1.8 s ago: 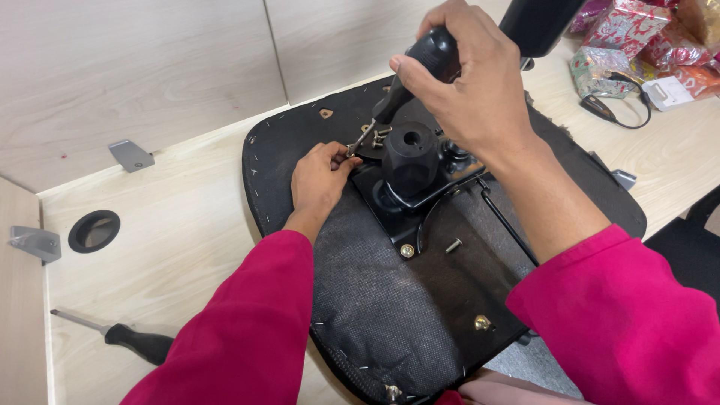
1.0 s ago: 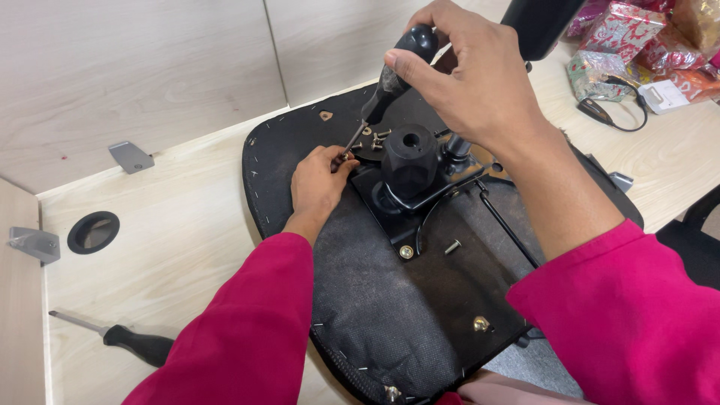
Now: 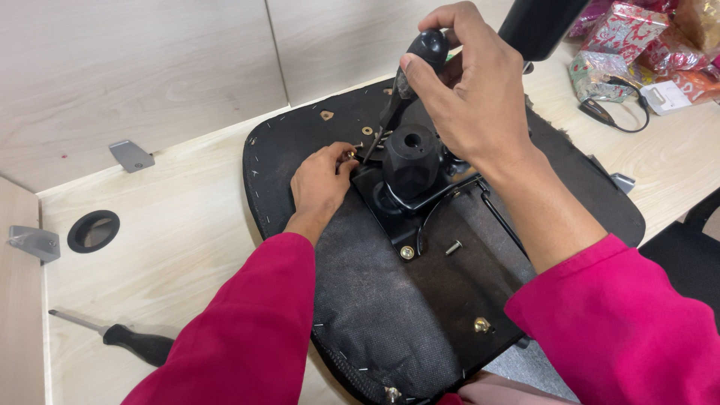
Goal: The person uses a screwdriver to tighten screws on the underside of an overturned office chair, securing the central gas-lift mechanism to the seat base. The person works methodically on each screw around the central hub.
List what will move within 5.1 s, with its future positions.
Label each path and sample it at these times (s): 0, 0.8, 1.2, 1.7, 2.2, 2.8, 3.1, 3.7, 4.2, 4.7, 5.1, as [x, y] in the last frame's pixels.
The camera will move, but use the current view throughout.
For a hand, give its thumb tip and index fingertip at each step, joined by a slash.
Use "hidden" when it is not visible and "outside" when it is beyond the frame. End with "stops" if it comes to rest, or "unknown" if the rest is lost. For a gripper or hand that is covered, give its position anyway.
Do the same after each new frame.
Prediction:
right hand: [410, 58]/[426, 32] [397, 79]/[414, 51] [387, 102]/[421, 55] [386, 93]/[423, 46] [379, 100]/[414, 52] [374, 100]/[411, 52] [375, 100]/[410, 52] [376, 99]/[411, 57] [377, 99]/[411, 61] [386, 103]/[415, 66] [385, 102]/[413, 65]

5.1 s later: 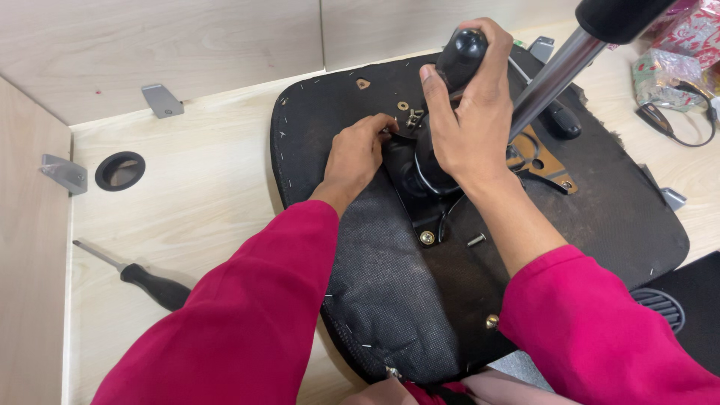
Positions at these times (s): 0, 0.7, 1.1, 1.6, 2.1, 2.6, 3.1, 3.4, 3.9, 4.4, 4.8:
left hand: [378, 136]/[394, 126] [380, 130]/[386, 124] [382, 133]/[390, 124] [378, 136]/[386, 125] [398, 174]/[414, 172] [387, 149]/[394, 132] [378, 122]/[385, 125] [388, 122]/[387, 122] [386, 135]/[388, 127] [386, 137]/[387, 122] [393, 139]/[380, 130]

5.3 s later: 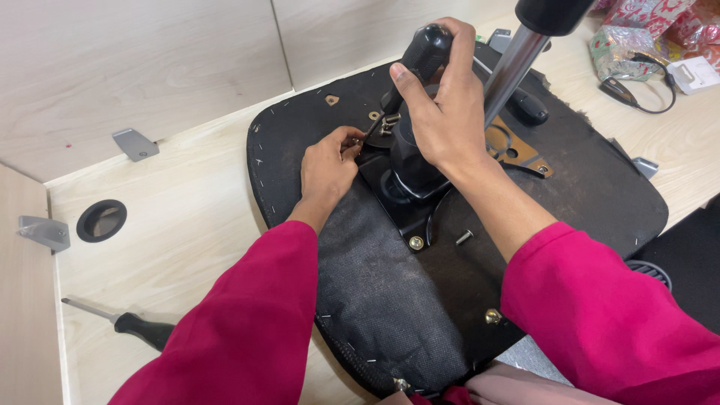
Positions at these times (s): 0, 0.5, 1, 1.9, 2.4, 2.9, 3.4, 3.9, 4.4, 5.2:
large black-handled flathead screwdriver: [413, 70] [414, 69] [413, 69] [410, 68] [396, 82] [406, 61] [377, 105] [358, 152] [354, 140] [363, 167]
left hand: [357, 147]/[358, 137] [363, 140]/[358, 138] [366, 141]/[359, 137] [356, 139]/[357, 133] [362, 142]/[357, 125] [363, 147]/[349, 121] [357, 148]/[345, 115] [351, 148]/[327, 109] [359, 154]/[335, 115] [359, 153]/[336, 121]
right hand: [397, 68]/[431, 30] [396, 69]/[433, 35] [397, 71]/[431, 31] [394, 70]/[429, 32] [373, 103]/[388, 87] [374, 49]/[389, 58] [364, 119]/[383, 81] [355, 169]/[373, 137] [347, 155]/[364, 132] [363, 163]/[360, 182]

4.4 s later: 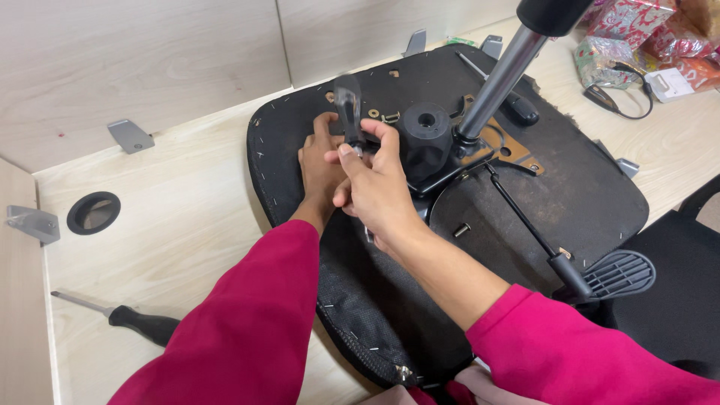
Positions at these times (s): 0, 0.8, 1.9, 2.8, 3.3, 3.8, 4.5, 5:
large black-handled flathead screwdriver: [354, 141] [362, 168] [371, 84] [436, 107] [419, 109] [421, 110] [425, 109] [433, 122]
brass bolt: hidden hidden [361, 136] [363, 137] [361, 138] [361, 138] [365, 136] [348, 129]
left hand: [356, 156]/[333, 118] [356, 155]/[333, 123] [361, 144]/[359, 136] [363, 142]/[359, 136] [361, 143]/[357, 137] [361, 144]/[359, 139] [362, 143]/[360, 140] [349, 139]/[345, 124]
right hand: [349, 155]/[364, 134] [362, 164]/[358, 183] [371, 104]/[394, 122] [441, 131]/[490, 110] [436, 141]/[451, 132] [437, 140]/[452, 131] [439, 141]/[457, 132] [441, 146]/[496, 106]

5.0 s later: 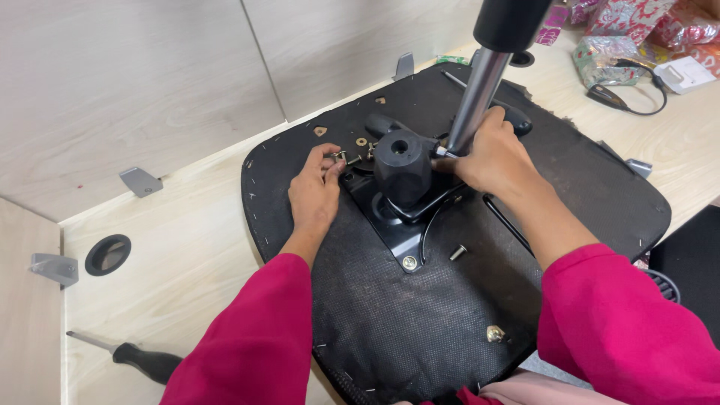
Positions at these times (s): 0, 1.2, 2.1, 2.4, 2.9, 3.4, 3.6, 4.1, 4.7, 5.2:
large black-handled flathead screwdriver: [423, 141] [400, 89] [405, 87] [396, 91] [371, 65] [372, 38] [367, 31] [343, 67] stops
brass bolt: [339, 156] [343, 176] [348, 170] stops
left hand: [341, 166]/[336, 152] [341, 170]/[336, 167] [347, 170]/[344, 169] [353, 174]/[350, 167] [343, 173]/[351, 163] [355, 175]/[352, 163] [354, 174]/[346, 155] [344, 173]/[340, 154] [355, 171]/[345, 159] [355, 171]/[345, 159]
right hand: [433, 165]/[486, 119] [408, 103]/[411, 134] [410, 103]/[416, 133] [402, 107]/[407, 136] [379, 77]/[375, 103] [360, 52]/[371, 47] [354, 44]/[361, 24] [331, 79]/[337, 71] [332, 84]/[348, 61] [330, 84]/[344, 65]

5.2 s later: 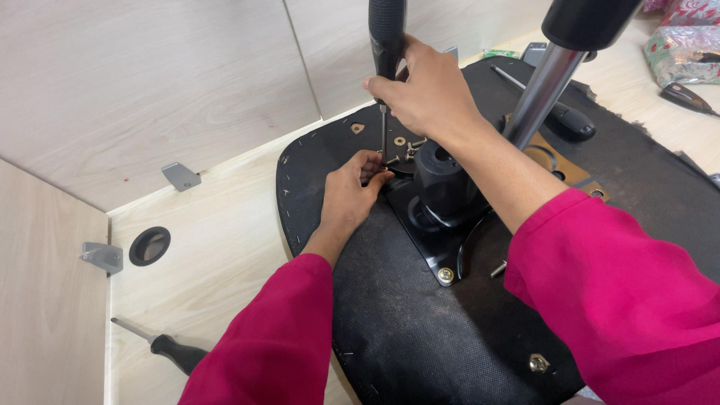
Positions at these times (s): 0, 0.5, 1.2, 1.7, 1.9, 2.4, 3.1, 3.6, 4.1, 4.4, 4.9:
large black-handled flathead screwdriver: [386, 58] [385, 60] [384, 59] [380, 62] [380, 63] [383, 70] [366, 71] [387, 62] [381, 63] [382, 67] [364, 71]
right hand: [369, 83]/[384, 61] [367, 84]/[383, 59] [366, 82]/[384, 52] [365, 86]/[380, 59] [366, 88]/[379, 61] [375, 41]/outside [338, 46]/outside [375, 14]/[395, 9] [381, 19]/[397, 18] [363, 27]/[396, 22] [336, 44]/[354, 17]

